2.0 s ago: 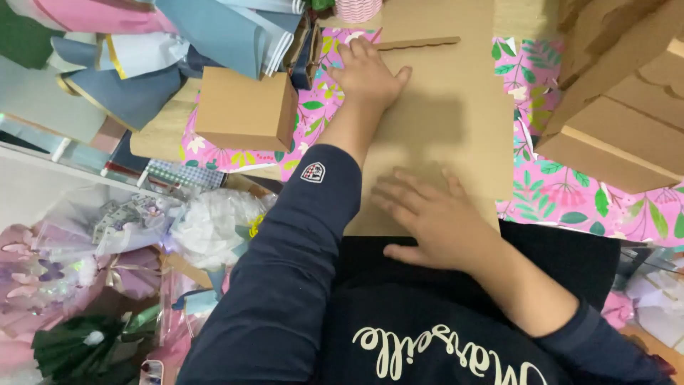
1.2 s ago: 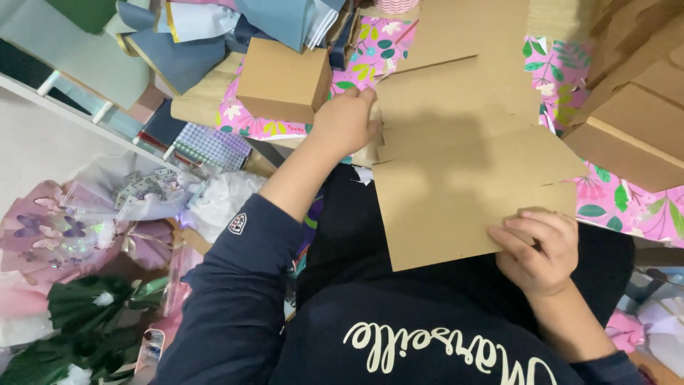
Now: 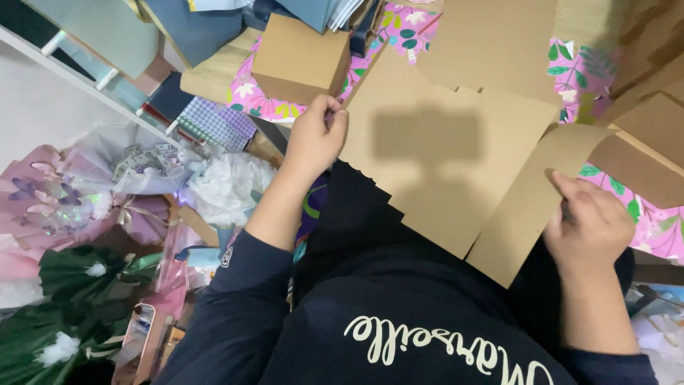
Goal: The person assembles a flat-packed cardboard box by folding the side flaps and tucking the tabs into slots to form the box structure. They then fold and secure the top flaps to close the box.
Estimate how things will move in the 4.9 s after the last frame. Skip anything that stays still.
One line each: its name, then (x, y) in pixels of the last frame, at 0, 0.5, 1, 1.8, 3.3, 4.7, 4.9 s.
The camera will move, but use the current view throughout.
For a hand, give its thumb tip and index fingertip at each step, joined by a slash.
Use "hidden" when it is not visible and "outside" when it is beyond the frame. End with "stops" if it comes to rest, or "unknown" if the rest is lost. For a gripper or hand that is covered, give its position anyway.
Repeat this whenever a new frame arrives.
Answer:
flat-packed brown cardboard box: (465, 166) (449, 148) (447, 121) (449, 112) (447, 114) (453, 127) (453, 123)
left hand: (341, 114)/(339, 117) (327, 115)/(330, 106) (323, 101)/(335, 89) (468, 160)/(454, 158) (490, 205)/(486, 135) (394, 177)/(401, 151) (399, 165)/(405, 150)
right hand: (565, 189)/(554, 176) (561, 173)/(553, 136) (505, 216)/(512, 183) (537, 170)/(538, 155) (463, 204)/(493, 125) (464, 194)/(518, 155) (454, 185)/(503, 171)

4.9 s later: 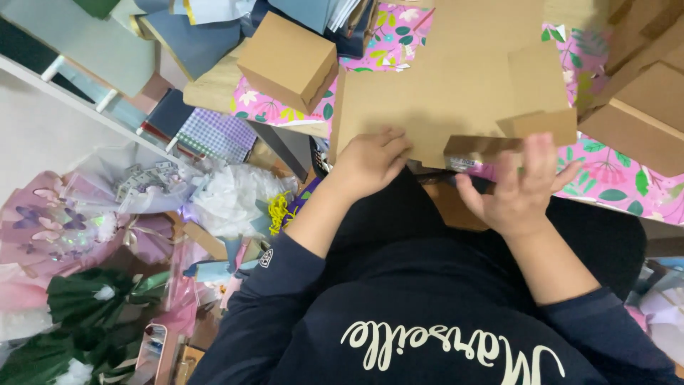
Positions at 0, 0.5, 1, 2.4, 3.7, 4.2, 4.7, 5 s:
flat-packed brown cardboard box: (454, 112) (450, 95) (444, 104) (447, 92) (435, 85) (439, 85) (446, 82) (453, 85)
left hand: (405, 158)/(409, 143) (409, 148)/(406, 144) (413, 152)/(409, 142) (373, 148)/(372, 143) (362, 151)/(355, 147) (363, 160)/(352, 144) (400, 174)/(395, 165) (352, 154)/(339, 128)
right hand: (460, 173)/(508, 153) (432, 149)/(435, 142) (434, 169)/(433, 140) (407, 134)/(411, 131) (406, 141)/(406, 138) (402, 144)/(404, 137) (411, 160)/(402, 154) (451, 168)/(441, 163)

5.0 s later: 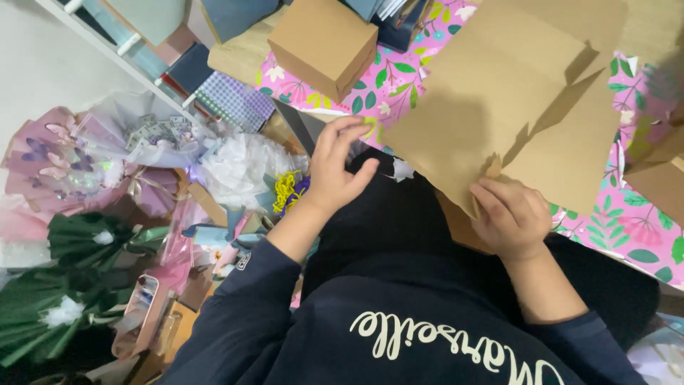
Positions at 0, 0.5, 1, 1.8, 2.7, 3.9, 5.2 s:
flat-packed brown cardboard box: (502, 102) (520, 143) (509, 186) (478, 134) (470, 137) (477, 130) (487, 124)
left hand: (377, 157)/(369, 127) (471, 191)/(477, 196) (556, 251)/(562, 263) (549, 198)/(561, 185) (538, 215)/(543, 184) (526, 169)/(525, 180) (433, 203)/(458, 166)
right hand: (479, 190)/(470, 184) (589, 226)/(648, 210) (593, 249)/(606, 242) (595, 215)/(612, 195) (587, 197)/(585, 197) (567, 192)/(565, 186) (487, 184)/(491, 188)

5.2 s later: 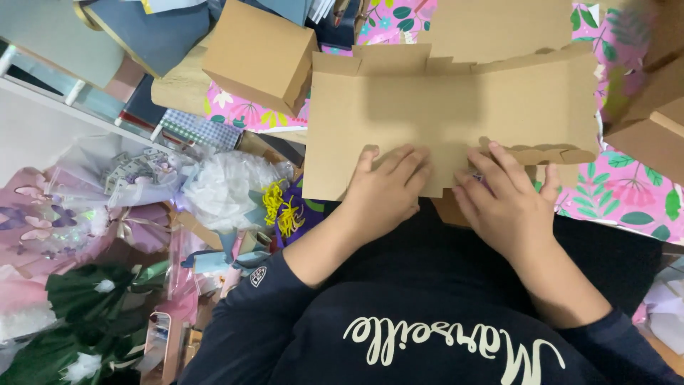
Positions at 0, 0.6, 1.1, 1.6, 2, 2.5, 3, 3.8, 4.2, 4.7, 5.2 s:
flat-packed brown cardboard box: (449, 115) (451, 120) (455, 106) (458, 104) (455, 105) (453, 101) (443, 102) (444, 102) (437, 99) (450, 90) (469, 82)
left hand: (411, 205)/(427, 165) (422, 197)/(432, 171) (407, 158)/(400, 156) (405, 140)/(413, 107) (411, 142)/(415, 140) (352, 226)/(363, 166) (343, 155)/(342, 143) (330, 156)/(317, 157) (339, 158)/(319, 170) (388, 144)/(371, 158) (425, 135)/(417, 132)
right hand: (460, 179)/(466, 182) (478, 168)/(467, 165) (479, 150)/(481, 117) (470, 145)/(468, 127) (436, 191)/(439, 146) (451, 179)/(449, 143) (447, 182)/(448, 140) (452, 182)/(448, 141) (408, 147)/(410, 114) (407, 155)/(412, 174) (426, 139)/(435, 157)

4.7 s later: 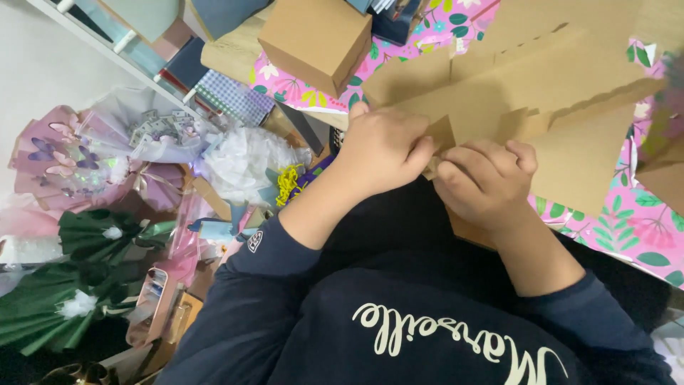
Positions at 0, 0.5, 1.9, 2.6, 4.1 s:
flat-packed brown cardboard box: (502, 96) (521, 92) (514, 87) (514, 75) (517, 65)
left hand: (429, 139)/(410, 150) (468, 135)/(460, 132) (443, 142)/(427, 143) (460, 162)/(440, 141) (446, 160)/(443, 130)
right hand: (444, 153)/(445, 173) (464, 142)/(470, 161) (469, 148)/(459, 158) (453, 157)/(463, 150) (458, 136)/(452, 140)

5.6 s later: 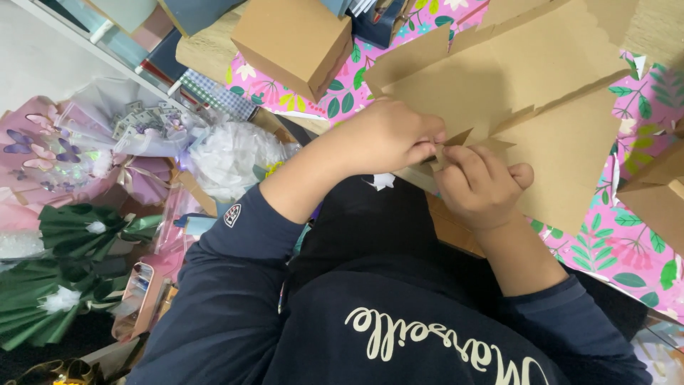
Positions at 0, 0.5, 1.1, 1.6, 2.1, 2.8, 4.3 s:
flat-packed brown cardboard box: (500, 80) (497, 77) (500, 75) (505, 80) (502, 81) (511, 83) (518, 88)
left hand: (432, 149)/(431, 148) (434, 150)/(430, 147) (432, 181)/(445, 150) (429, 165)/(440, 143) (423, 163)/(435, 136) (422, 140)/(422, 131) (402, 78)/(420, 80)
right hand: (464, 153)/(453, 173) (462, 152)/(454, 173) (458, 146)/(457, 166) (450, 161)/(454, 146) (449, 148)/(445, 139) (445, 141)/(443, 137) (469, 180)/(462, 162)

